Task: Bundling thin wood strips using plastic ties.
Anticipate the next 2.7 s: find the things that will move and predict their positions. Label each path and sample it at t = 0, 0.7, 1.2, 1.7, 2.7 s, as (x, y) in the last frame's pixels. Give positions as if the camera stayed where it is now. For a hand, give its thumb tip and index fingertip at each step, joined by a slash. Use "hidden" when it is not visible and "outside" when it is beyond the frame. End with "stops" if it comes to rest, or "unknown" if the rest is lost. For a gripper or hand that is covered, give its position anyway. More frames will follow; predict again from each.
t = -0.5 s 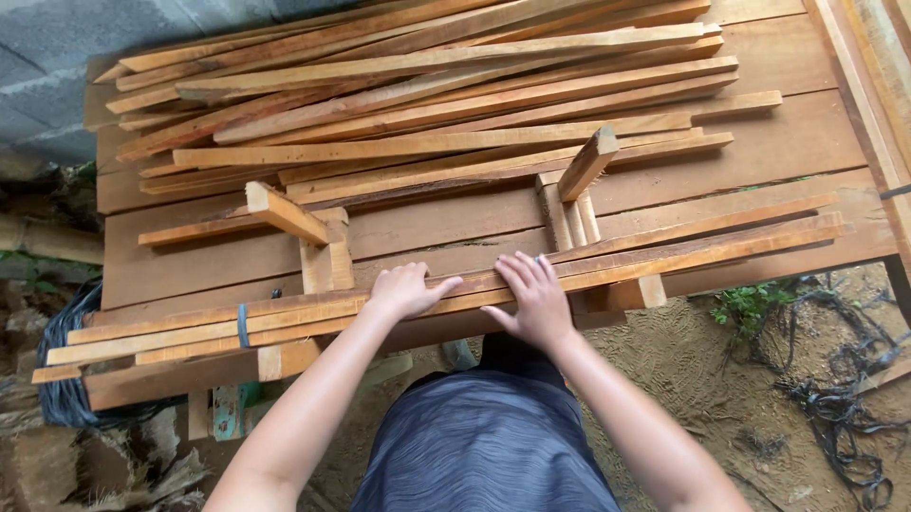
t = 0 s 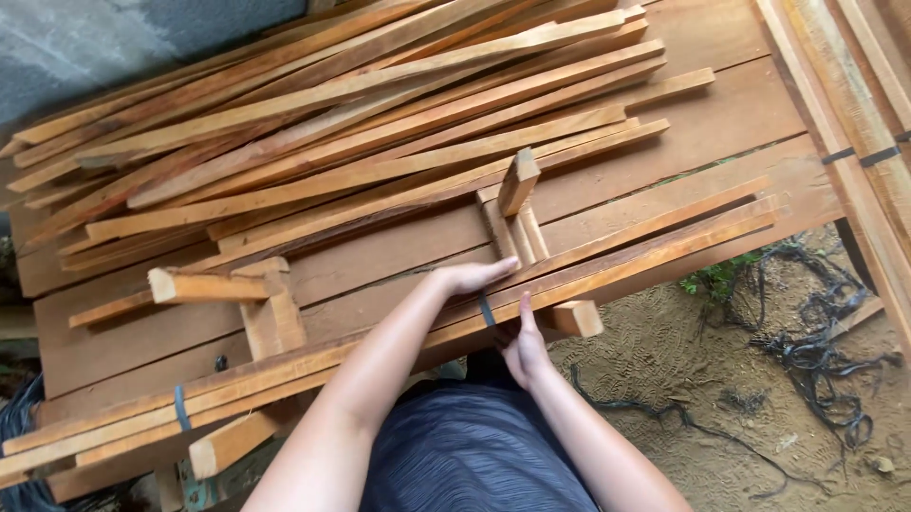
tied bundle of thin wood strips: (406, 338) (404, 337) (393, 347) (388, 341) (351, 347)
left hand: (515, 263)/(514, 271) (520, 271)/(508, 281) (407, 368)/(375, 310) (380, 367)/(364, 327) (113, 453)/(104, 456)
right hand: (528, 298)/(506, 298) (523, 284)/(500, 286) (407, 342)/(418, 307) (382, 323)/(418, 318) (190, 364)/(213, 350)

